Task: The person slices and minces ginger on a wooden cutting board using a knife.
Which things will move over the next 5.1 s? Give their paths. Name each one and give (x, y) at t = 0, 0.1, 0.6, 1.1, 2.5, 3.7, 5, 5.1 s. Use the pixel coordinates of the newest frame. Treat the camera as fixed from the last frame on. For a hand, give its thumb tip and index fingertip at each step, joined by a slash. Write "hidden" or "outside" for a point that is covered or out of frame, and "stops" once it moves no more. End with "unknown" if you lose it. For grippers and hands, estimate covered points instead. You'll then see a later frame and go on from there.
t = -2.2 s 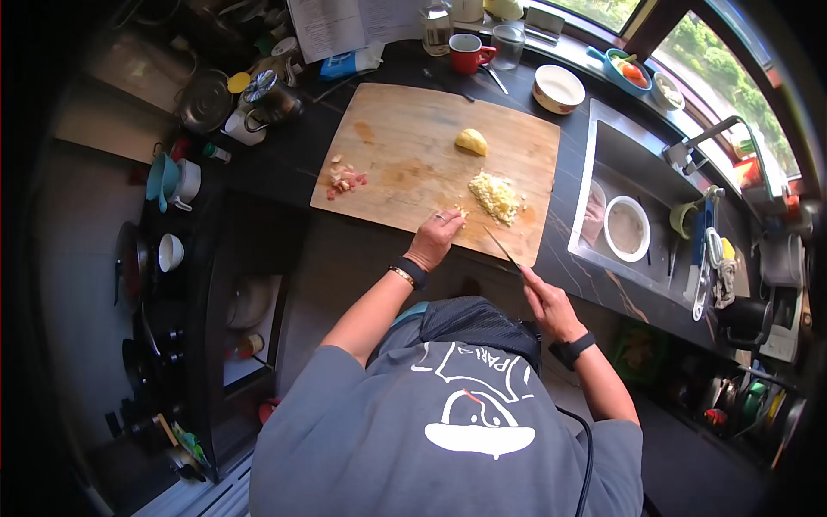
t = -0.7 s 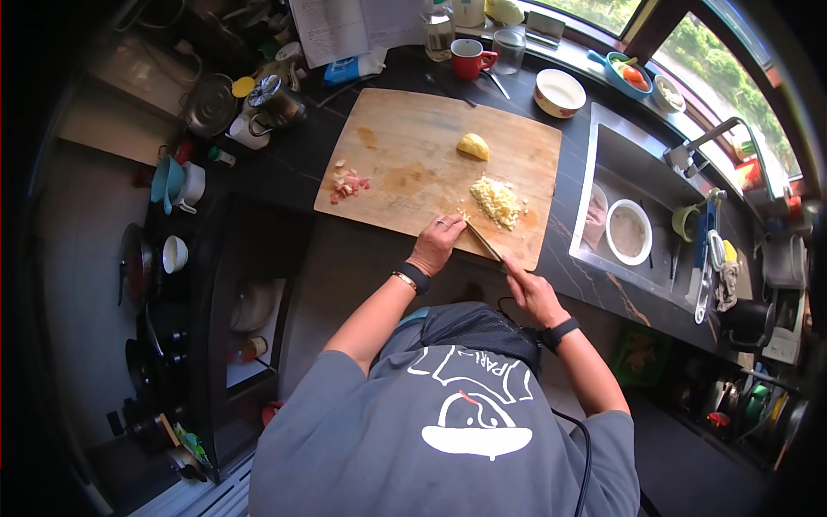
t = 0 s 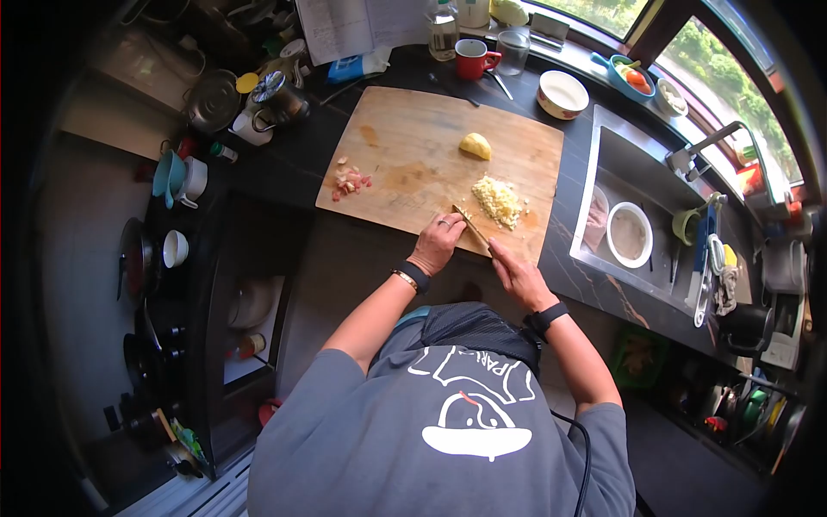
kitchen knife: (477, 231) (480, 236) (487, 240) (494, 255) (496, 226) (496, 228) (479, 238) (476, 232)
stack of ginger slices: hidden hidden hidden hidden hidden hidden (475, 138) (471, 174)
left hand: (456, 231)/(464, 223) (456, 232)/(463, 224) (454, 233)/(463, 223) (454, 232)/(462, 224) (450, 178)/(454, 170) (470, 157)/(472, 143) (461, 148)/(465, 138) (449, 183)/(462, 170)
right hand: (496, 263)/(491, 239) (497, 270)/(493, 245) (506, 276)/(502, 251) (513, 295)/(511, 269) (507, 261)/(507, 236) (512, 261)/(511, 236) (500, 264)/(496, 240) (498, 260)/(493, 237)

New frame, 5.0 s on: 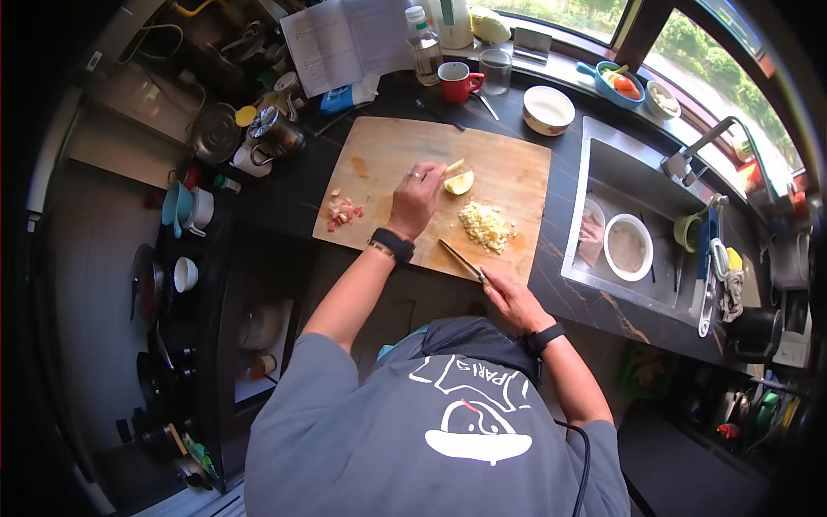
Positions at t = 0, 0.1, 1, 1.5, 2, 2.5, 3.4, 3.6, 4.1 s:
kitchen knife: (465, 264) (463, 257) (474, 267) (463, 256) (488, 281) (468, 265) (482, 281) (467, 266) (471, 269)
stack of ginger slices: (454, 167) (452, 202) (458, 252) stops
left hand: (440, 178)/(443, 168) (431, 213)/(441, 199) (454, 263)/(456, 256) stops
right hand: (487, 289)/(482, 265) (485, 284)/(480, 261) (491, 295)/(485, 269) (483, 289)/(477, 262) (513, 321)/(509, 295) (484, 291)/(478, 265) (501, 314)/(496, 286) (481, 294)/(477, 267) (489, 302)/(485, 276)

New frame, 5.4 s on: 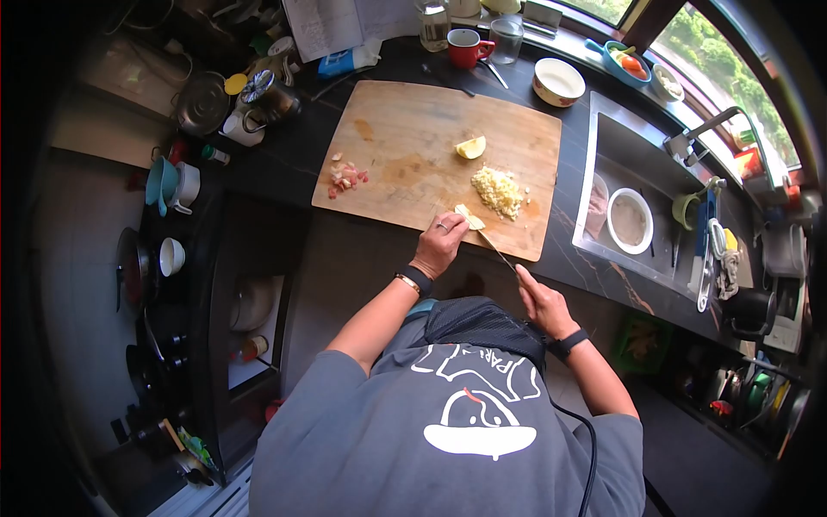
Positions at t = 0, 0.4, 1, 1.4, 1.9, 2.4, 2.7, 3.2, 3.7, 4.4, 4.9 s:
kitchen knife: (500, 253) (490, 241) (493, 247) (501, 246) (469, 226) (510, 265) (488, 240) (473, 229) (500, 252) (476, 234) (530, 248)
right hand: (522, 292)/(519, 265) (506, 269)/(500, 243) (511, 282)/(508, 254) (515, 277)/(513, 250) (486, 257)/(483, 230) (532, 303)/(529, 276) (505, 270)/(501, 244) (490, 262)/(487, 235) (520, 289)/(518, 260) (495, 268)/(491, 242) (548, 293)/(549, 265)

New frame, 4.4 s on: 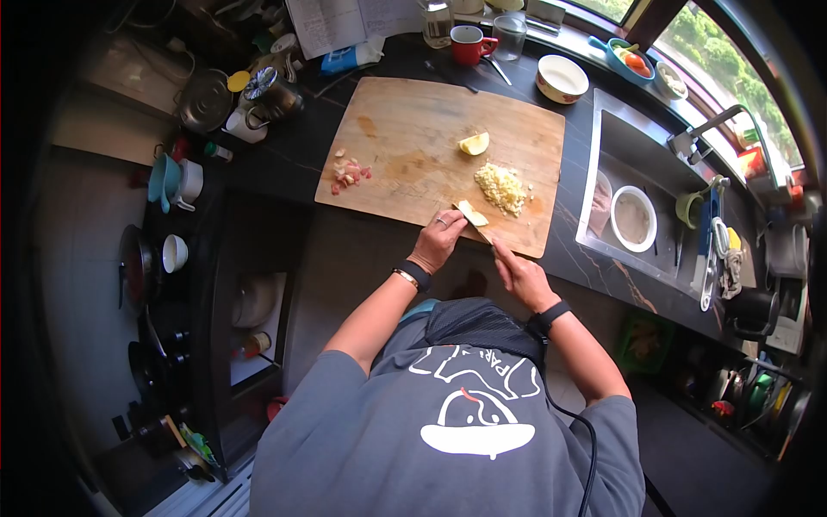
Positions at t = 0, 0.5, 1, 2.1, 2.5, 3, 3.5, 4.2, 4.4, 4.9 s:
kitchen knife: (479, 230) (533, 245) (508, 229) (489, 224) (482, 216) (502, 228) (484, 217) (488, 227) (481, 220) (492, 228)
right hand: (498, 265)/(494, 238) (551, 290)/(553, 262) (525, 266)/(523, 242) (509, 257)/(504, 229) (499, 251)/(497, 224) (519, 263)/(517, 236) (498, 253)/(498, 225) (504, 262)/(503, 233) (495, 254)/(497, 225) (512, 261)/(509, 235)

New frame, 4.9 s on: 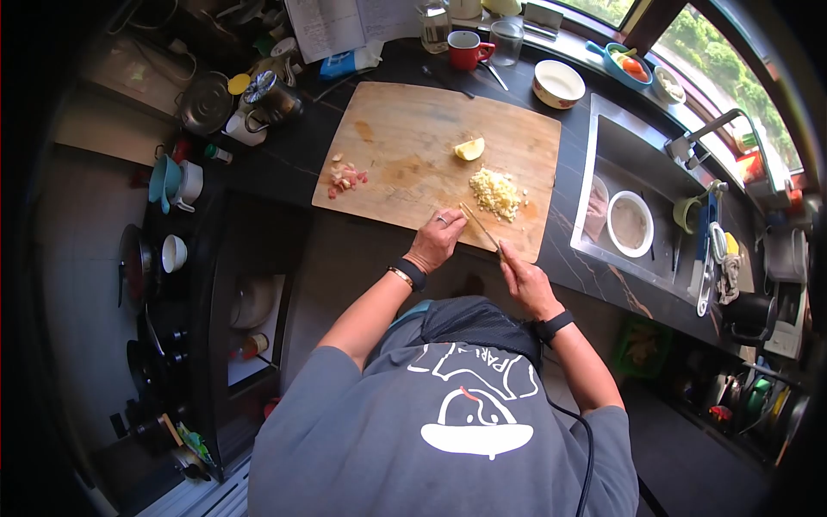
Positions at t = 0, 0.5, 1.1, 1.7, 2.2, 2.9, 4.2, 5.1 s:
kitchen knife: (486, 233) (474, 226) (477, 231) (470, 225) (476, 229) (474, 229) (479, 223) (469, 232)
right hand: (505, 266)/(503, 240) (488, 264)/(489, 235) (492, 266)/(492, 239) (484, 263)/(484, 236) (491, 263)/(492, 237) (488, 264)/(487, 238) (494, 258)/(496, 232) (486, 269)/(484, 242)

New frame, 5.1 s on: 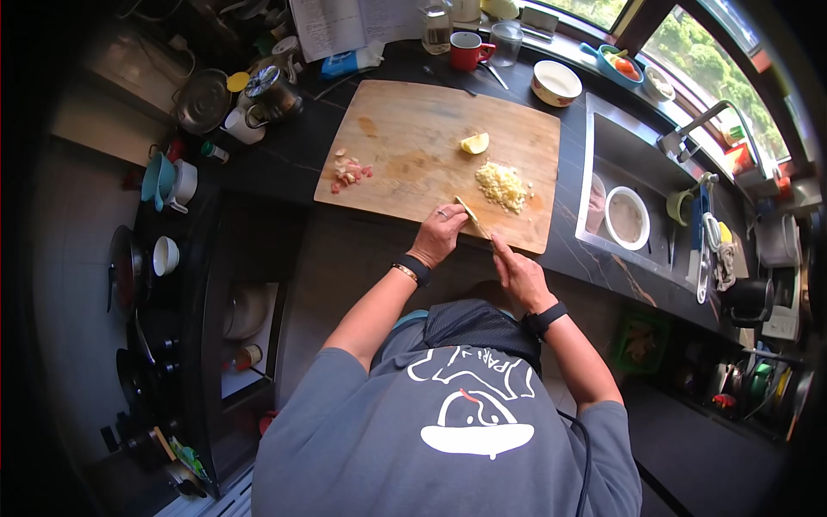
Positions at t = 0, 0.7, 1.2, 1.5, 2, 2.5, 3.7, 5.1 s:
kitchen knife: (478, 224) (479, 226) (476, 223) (494, 212) (478, 227) (496, 216) (478, 226) (498, 204)
right hand: (496, 261)/(494, 233) (495, 260)/(494, 231) (491, 258)/(490, 230) (505, 247)/(506, 222) (495, 261)/(494, 233) (509, 249)/(509, 226) (493, 259)/(491, 231) (510, 238)/(512, 213)

